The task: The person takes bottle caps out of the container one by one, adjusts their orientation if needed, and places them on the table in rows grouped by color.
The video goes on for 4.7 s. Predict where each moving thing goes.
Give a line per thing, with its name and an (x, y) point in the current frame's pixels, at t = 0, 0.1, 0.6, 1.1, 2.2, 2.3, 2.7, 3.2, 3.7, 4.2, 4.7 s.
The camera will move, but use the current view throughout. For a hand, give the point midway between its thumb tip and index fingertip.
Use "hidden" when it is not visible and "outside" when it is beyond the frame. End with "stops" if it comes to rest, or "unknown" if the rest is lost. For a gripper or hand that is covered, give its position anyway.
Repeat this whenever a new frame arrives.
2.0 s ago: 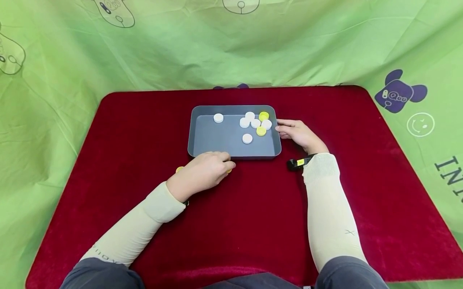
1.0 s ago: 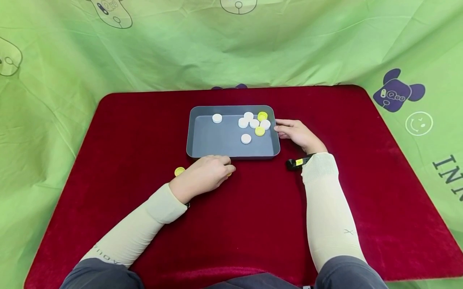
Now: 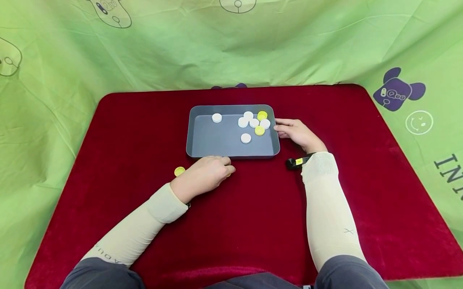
left hand: (231, 175) (231, 175) (231, 176) (227, 175) (229, 158) (230, 157) (233, 154) (243, 146) (252, 139) (259, 133) (266, 130)

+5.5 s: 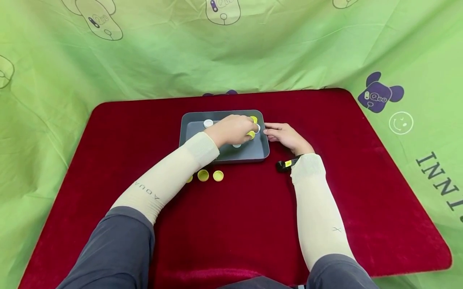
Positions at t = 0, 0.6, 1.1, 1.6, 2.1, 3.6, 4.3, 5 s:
yellow bottle cap: (250, 134) (250, 135) (251, 135) (250, 137) (249, 138) (246, 135) (243, 138) (237, 140)
left hand: (259, 135) (258, 136) (259, 137) (257, 139) (256, 140) (251, 137) (249, 139) (243, 141)

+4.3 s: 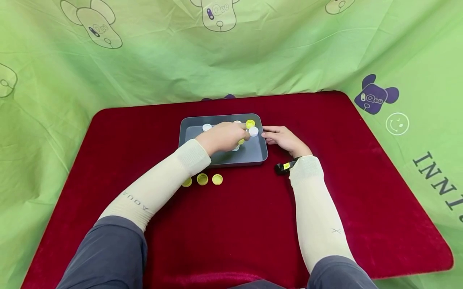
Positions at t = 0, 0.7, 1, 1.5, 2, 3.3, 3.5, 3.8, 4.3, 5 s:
yellow bottle cap: (241, 141) (235, 143) (233, 144) (231, 147) (230, 149) (228, 155) (227, 156) (228, 158) (228, 162) (228, 168)
left hand: (247, 142) (241, 144) (239, 145) (237, 149) (236, 149) (232, 157) (231, 159) (232, 161) (232, 164) (231, 171)

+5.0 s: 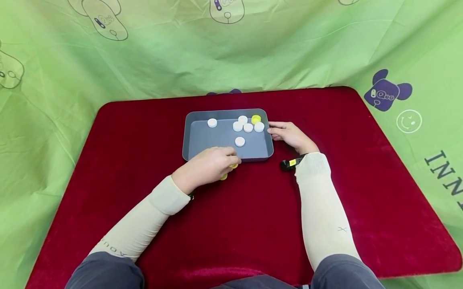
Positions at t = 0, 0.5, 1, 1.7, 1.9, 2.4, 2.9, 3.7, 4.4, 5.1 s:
yellow bottle cap: (234, 165) (237, 167) (238, 171) (239, 173) (239, 174) stops
left hand: (237, 167) (241, 171) (244, 173) (244, 176) stops

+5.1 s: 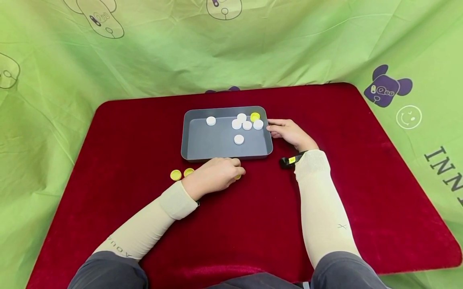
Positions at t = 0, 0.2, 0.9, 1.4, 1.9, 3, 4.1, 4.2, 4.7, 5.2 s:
left hand: (242, 178) (242, 178) (242, 178) (240, 178) (239, 175) (233, 155) (247, 136) (249, 134) (256, 127) (264, 124)

